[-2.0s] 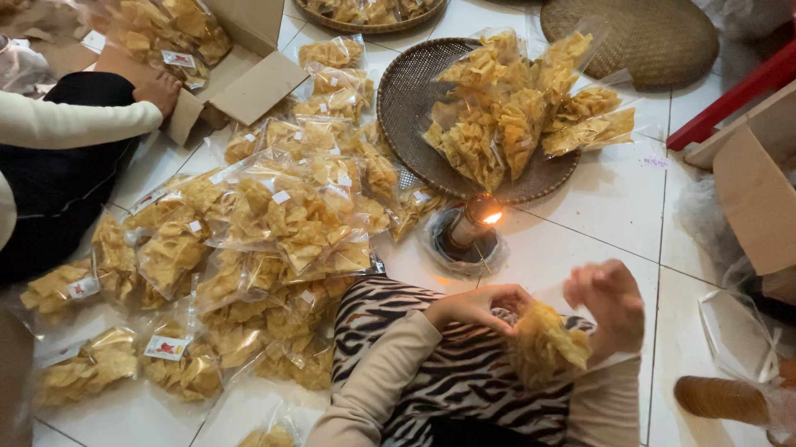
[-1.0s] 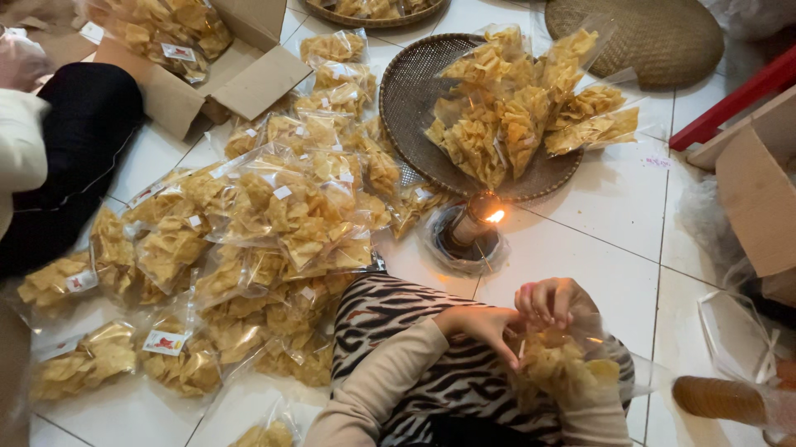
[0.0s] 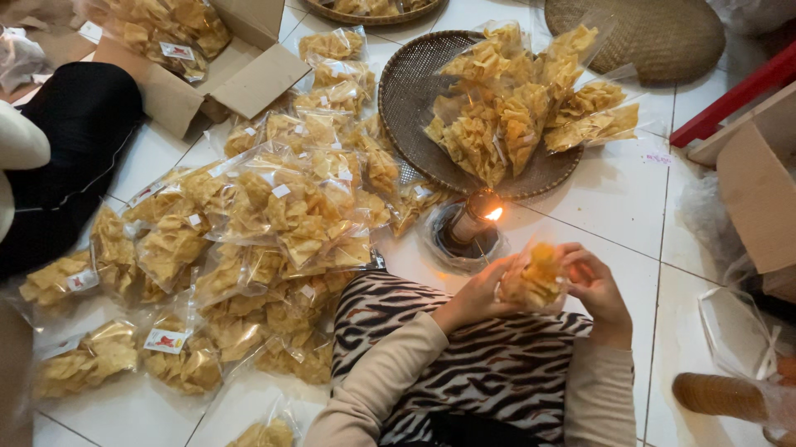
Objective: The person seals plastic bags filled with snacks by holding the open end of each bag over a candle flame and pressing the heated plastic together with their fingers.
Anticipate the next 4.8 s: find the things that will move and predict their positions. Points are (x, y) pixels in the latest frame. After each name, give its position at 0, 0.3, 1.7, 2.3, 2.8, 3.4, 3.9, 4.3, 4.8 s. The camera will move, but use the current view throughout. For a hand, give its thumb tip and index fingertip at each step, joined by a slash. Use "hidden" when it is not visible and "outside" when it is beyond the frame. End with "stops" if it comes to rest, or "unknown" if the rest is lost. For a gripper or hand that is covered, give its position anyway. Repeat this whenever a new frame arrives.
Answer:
clear plastic bag of yellow chips: (535, 279) (522, 286) (512, 296) stops
left hand: (523, 308)/(518, 255) (523, 319)/(519, 254) (513, 286)/(510, 277) (511, 285)/(510, 281) (496, 281)/(493, 279) (509, 291)/(498, 286) stops
right hand: (564, 288)/(564, 266) (542, 290)/(542, 281) (527, 280)/(524, 277) (536, 271)/(533, 273) (553, 276)/(549, 282) (541, 275)/(536, 276) (533, 275)/(528, 278) (592, 266)/(578, 241) (537, 279)/(533, 281)

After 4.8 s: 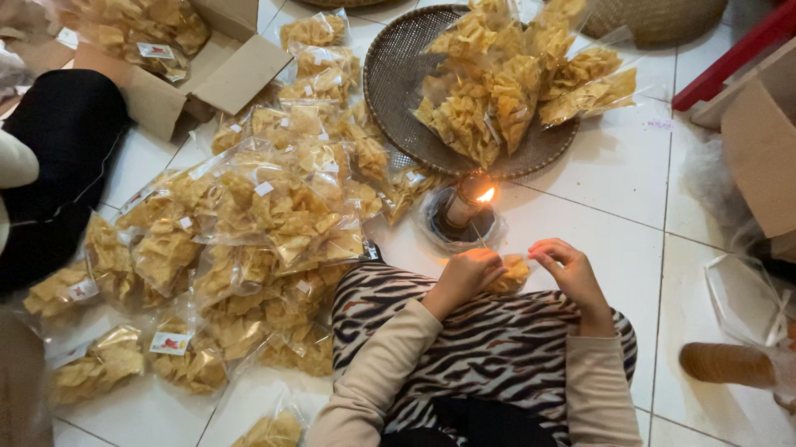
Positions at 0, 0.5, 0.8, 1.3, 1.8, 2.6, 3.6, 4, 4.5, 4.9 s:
left hand: (506, 271)/(496, 266) (505, 268)/(486, 267) (492, 260)/(478, 267) (502, 270)/(494, 266) (502, 271)/(495, 267) (484, 257)/(479, 257) (503, 271)/(493, 265) (505, 274)/(486, 267) (502, 272)/(492, 265) (500, 268)/(490, 266)
right hand: (536, 256)/(533, 257) (547, 245)/(544, 257) (536, 256)/(530, 261) (533, 255)/(526, 260) (532, 254)/(526, 260) (545, 245)/(537, 255) (523, 256)/(516, 261) (521, 256)/(515, 261) (522, 256)/(515, 262) (525, 249)/(516, 254)

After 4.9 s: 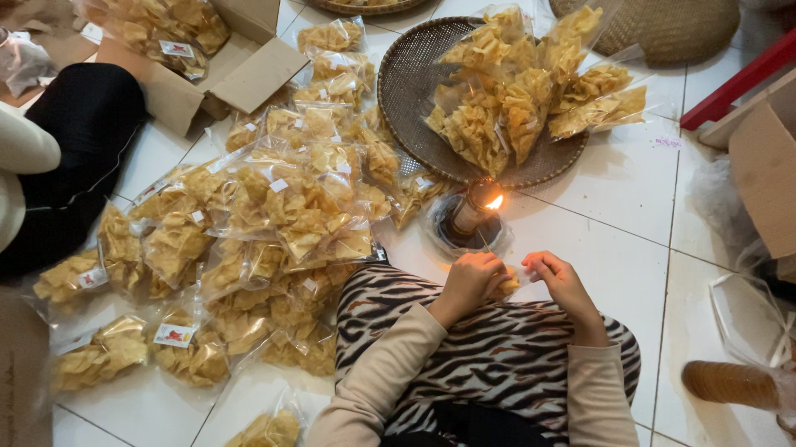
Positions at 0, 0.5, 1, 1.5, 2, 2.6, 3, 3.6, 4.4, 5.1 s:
clear plastic bag of yellow chips: (505, 283) (505, 284) (495, 284) (491, 286) (481, 287) (479, 285) (486, 282) stops
left hand: (509, 277)/(499, 275) (508, 276)/(495, 273) (498, 271)/(478, 269) (486, 266)/(475, 270) (475, 269)/(465, 275) (471, 264)/(465, 270) (488, 273)/(479, 263) (491, 276)/(487, 267) stops
right hand: (534, 260)/(524, 265) (532, 263)/(523, 268) (537, 262)/(535, 276) (534, 268)/(530, 274) (523, 278)/(519, 287) (504, 281)/(507, 267) (505, 277)/(510, 267) (508, 276)/(512, 267) (507, 271)/(510, 261) (504, 276)/(505, 265)

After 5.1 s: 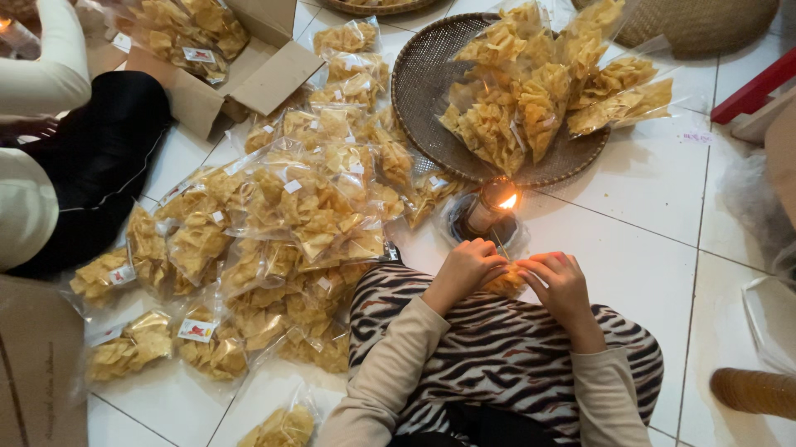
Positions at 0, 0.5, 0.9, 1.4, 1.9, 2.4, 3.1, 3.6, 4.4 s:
left hand: (507, 273)/(502, 266) (508, 273)/(502, 269) (508, 272)/(502, 269) (507, 271)/(501, 268) (507, 271)/(501, 268) (508, 272)/(501, 268) (507, 272)/(501, 269) (492, 262)/(485, 259) (485, 254)/(480, 250)

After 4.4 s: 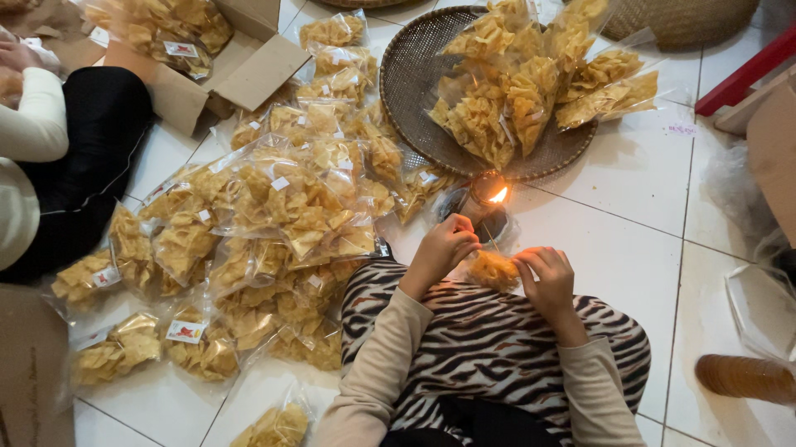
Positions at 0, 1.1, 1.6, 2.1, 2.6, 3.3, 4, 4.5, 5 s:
clear plastic bag of yellow chips: (493, 269) (484, 299) (476, 289) (480, 289) (480, 286) (485, 285) (487, 289) (493, 294) (497, 297)
left hand: (478, 247)/(473, 243) (491, 237)/(488, 237) (475, 227)/(471, 229) (476, 224)/(468, 227) (476, 225)/(468, 228) (484, 222)/(475, 223) (485, 225)/(476, 224) (491, 225)/(481, 224) (496, 226)/(485, 228)
right hand: (516, 259)/(518, 257) (514, 238)/(513, 240) (504, 231)/(501, 238) (504, 229)/(500, 233) (506, 227)/(504, 233) (516, 231)/(512, 235) (523, 240)/(521, 244) (532, 246)/(531, 250) (536, 251)/(536, 255)

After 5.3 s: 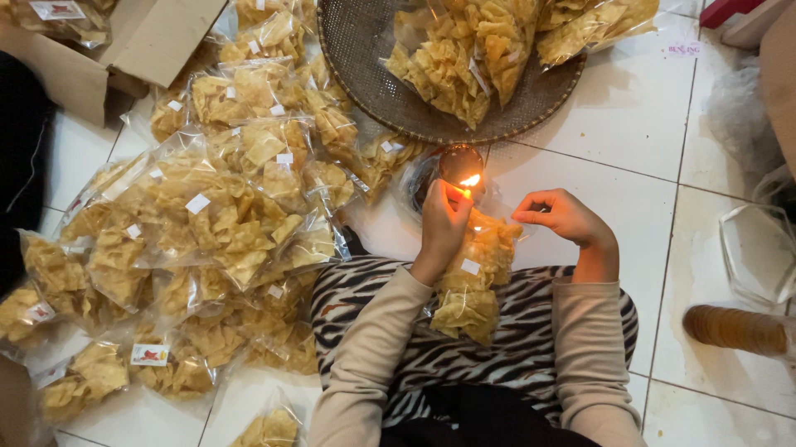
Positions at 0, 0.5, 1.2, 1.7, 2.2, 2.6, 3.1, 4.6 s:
clear plastic bag of yellow chips: (474, 274) (474, 274) (463, 259) (461, 258) (458, 256) (454, 255) (452, 253) (439, 251)
left hand: (469, 196)/(457, 198) (449, 193)/(447, 195) (446, 180)/(439, 185) (442, 177)/(436, 182) (441, 176)/(434, 181) (436, 175)/(429, 179) (431, 173)/(425, 177) (414, 171)/(406, 174)
right hand: (518, 217)/(518, 221) (501, 214)/(487, 199) (488, 188)/(481, 196) (485, 186)/(482, 192) (484, 188)/(484, 193) (483, 188)/(487, 196) (487, 188)/(494, 196) (481, 193)/(478, 193)

